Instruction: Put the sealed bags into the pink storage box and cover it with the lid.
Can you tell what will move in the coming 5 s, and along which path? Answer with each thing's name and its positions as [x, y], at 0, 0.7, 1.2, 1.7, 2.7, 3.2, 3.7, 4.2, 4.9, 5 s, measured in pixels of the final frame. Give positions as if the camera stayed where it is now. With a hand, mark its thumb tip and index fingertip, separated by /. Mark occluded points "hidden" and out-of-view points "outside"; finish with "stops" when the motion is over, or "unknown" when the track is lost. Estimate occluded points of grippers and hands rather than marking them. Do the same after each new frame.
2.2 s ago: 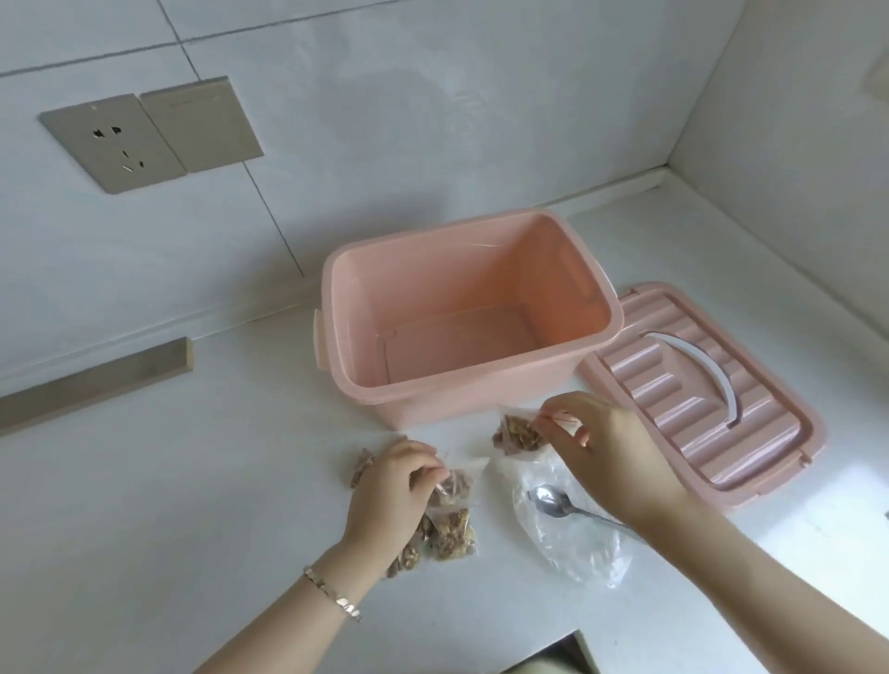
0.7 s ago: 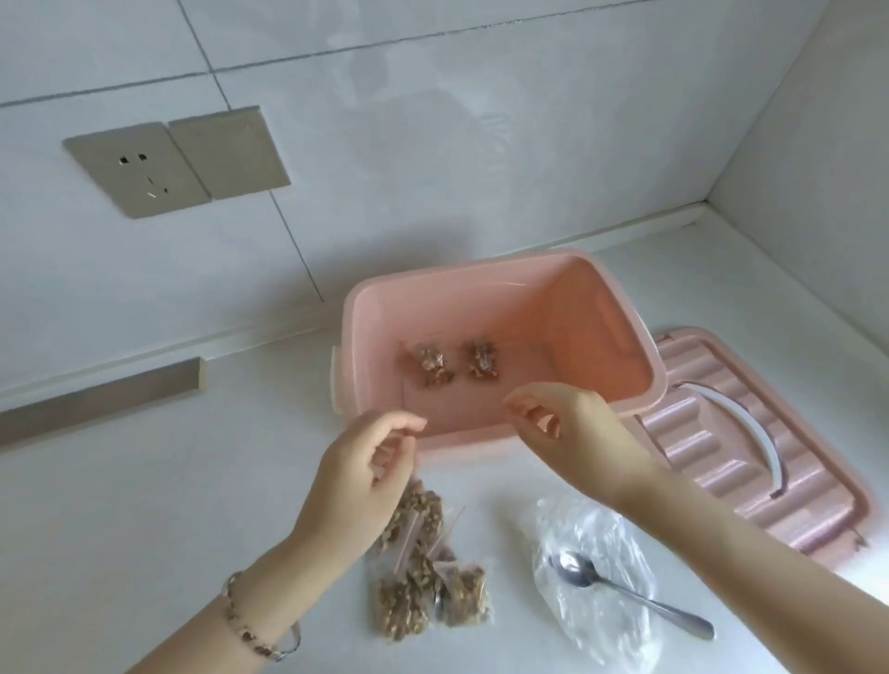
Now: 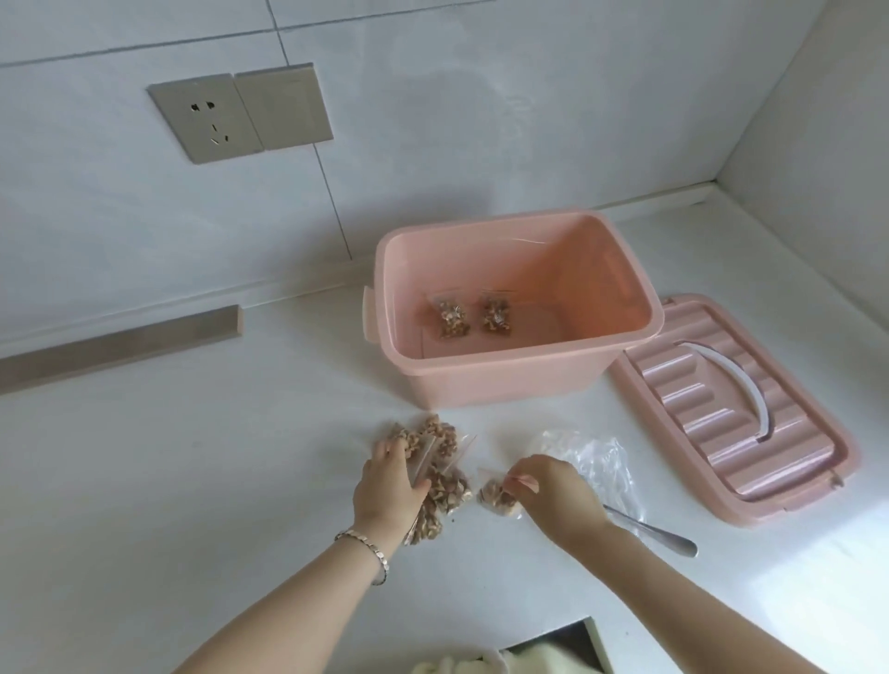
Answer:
small sealed bag of nuts: [500, 496] [560, 319] [500, 323] [495, 309] stops
small sealed bag of nuts: [403, 447] [424, 324] [458, 313] [451, 310] stops
small sealed bag of nuts: [440, 441] [440, 441] [440, 441] [440, 441] [489, 435] [549, 308] [501, 331] stops
small sealed bag of nuts: [449, 489] [449, 489] [449, 489] [449, 489] [445, 480] [476, 356] [455, 333] stops
left hand: [425, 473]/[408, 453] [389, 300]/[400, 308] [430, 303]/[447, 297] [459, 295]/[471, 280] [422, 472]/[419, 460] [447, 335]/[451, 339] [431, 325]/[445, 317] [402, 329]/[393, 286] [398, 334]/[371, 303] [398, 334]/[371, 303]
right hand: [507, 475]/[504, 486] [579, 300]/[576, 296] [501, 305]/[499, 306] [509, 295]/[503, 287] [503, 428]/[505, 422] [567, 287]/[565, 287] [515, 314]/[506, 316] [513, 313]/[499, 307] [426, 481]/[432, 477] [431, 472]/[432, 480]

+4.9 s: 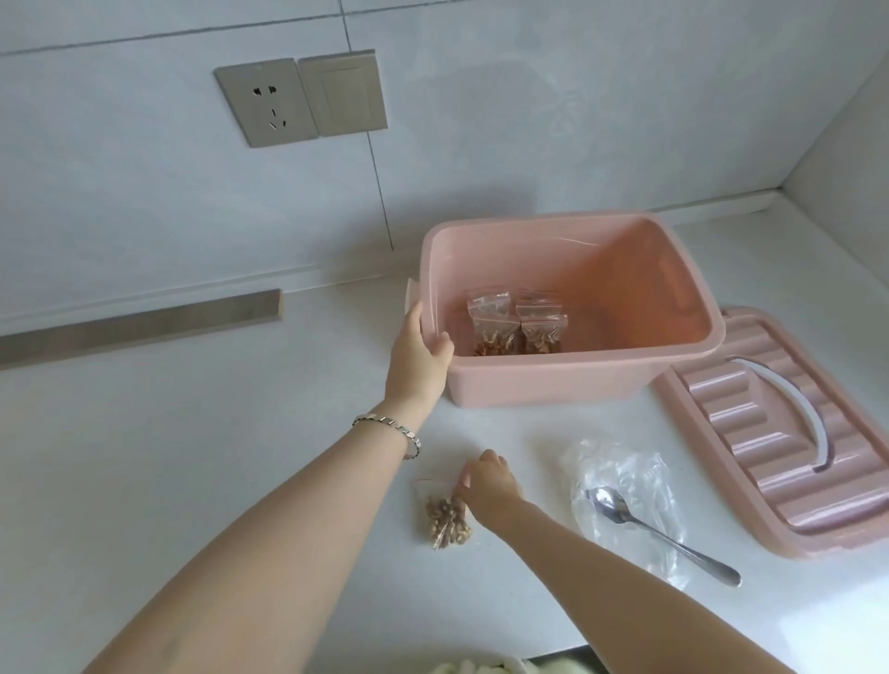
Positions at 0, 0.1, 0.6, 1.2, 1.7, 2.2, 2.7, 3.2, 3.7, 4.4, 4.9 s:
pink storage box: [567, 306] [567, 306] [567, 306] [567, 306] [567, 306] [567, 306] [567, 306] [567, 306] [567, 306] [567, 306] [557, 349]
pink lid with white handle: [781, 428] [781, 428] [781, 428] [781, 428] [773, 425] [798, 360] [565, 296] [551, 300] stops
small sealed bag of nuts: [446, 517] [449, 504] [577, 278] [526, 344] [526, 344] [526, 344] hidden hidden hidden hidden hidden
left hand: [443, 329]/[416, 296] [442, 330]/[416, 297] [440, 333]/[417, 301] [437, 334]/[417, 300] [431, 331]/[413, 300] [431, 333]/[413, 302] [407, 311]/[424, 321] [435, 310]/[424, 286] [439, 301]/[422, 277] [433, 300]/[430, 314] [471, 318]/[431, 285]
right hand: [457, 479]/[462, 475] [464, 471]/[464, 479] [596, 253]/[580, 219] [585, 288]/[576, 280] [715, 469]/[728, 456] [775, 393]/[789, 403] [633, 383]/[629, 356] [690, 311]/[687, 284] [692, 281]/[676, 252] [695, 279]/[697, 302] [634, 348]/[687, 314]

